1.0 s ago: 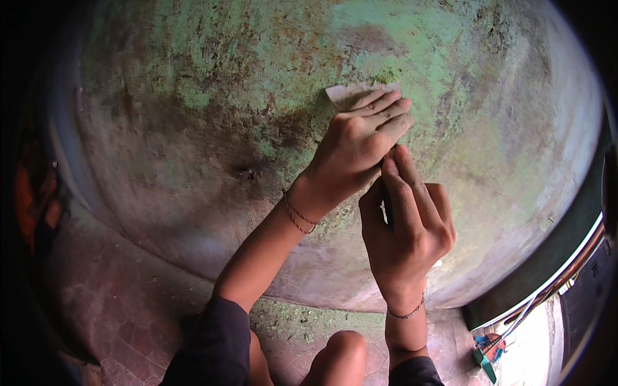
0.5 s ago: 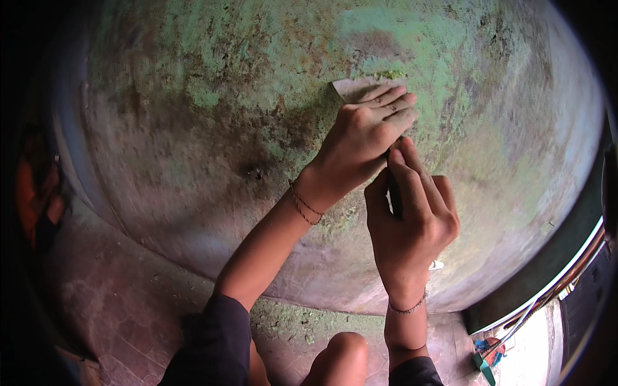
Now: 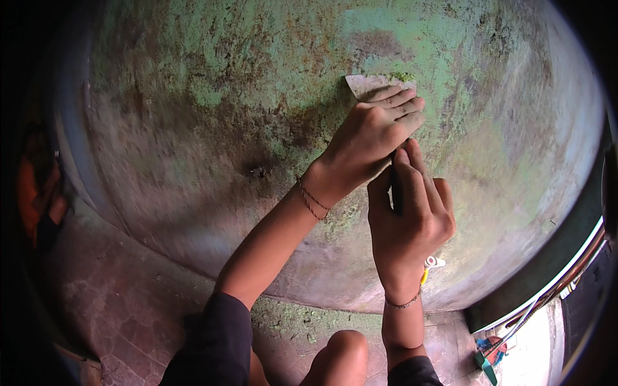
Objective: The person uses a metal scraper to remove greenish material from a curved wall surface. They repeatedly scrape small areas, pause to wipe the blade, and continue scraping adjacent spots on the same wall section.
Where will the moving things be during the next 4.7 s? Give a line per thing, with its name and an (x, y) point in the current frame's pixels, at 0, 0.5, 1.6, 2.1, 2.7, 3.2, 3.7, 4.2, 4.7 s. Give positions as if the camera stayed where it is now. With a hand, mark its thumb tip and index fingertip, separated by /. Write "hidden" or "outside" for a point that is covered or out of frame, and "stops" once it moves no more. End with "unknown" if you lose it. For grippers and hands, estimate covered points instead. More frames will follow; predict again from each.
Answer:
metal scraper with dark green handle: (380, 96) (382, 81) (370, 163) (353, 186) (340, 228) (344, 215) (410, 157) (397, 179) (363, 212)
left hand: (414, 144)/(422, 119) (417, 122)/(424, 94) (204, 143)/(227, 149) (298, 229)/(285, 179) (268, 147)/(247, 122) (327, 213)/(298, 104) (246, 118)/(240, 116) (328, 191)/(322, 163) (319, 187)/(303, 138)
right hand: (392, 178)/(396, 160) (396, 153)/(401, 134) (405, 207)/(418, 184) (389, 228)/(401, 209) (386, 252)/(392, 241) (390, 242)/(398, 228) (434, 212)/(445, 191) (415, 227)/(436, 199) (403, 245)/(417, 224)

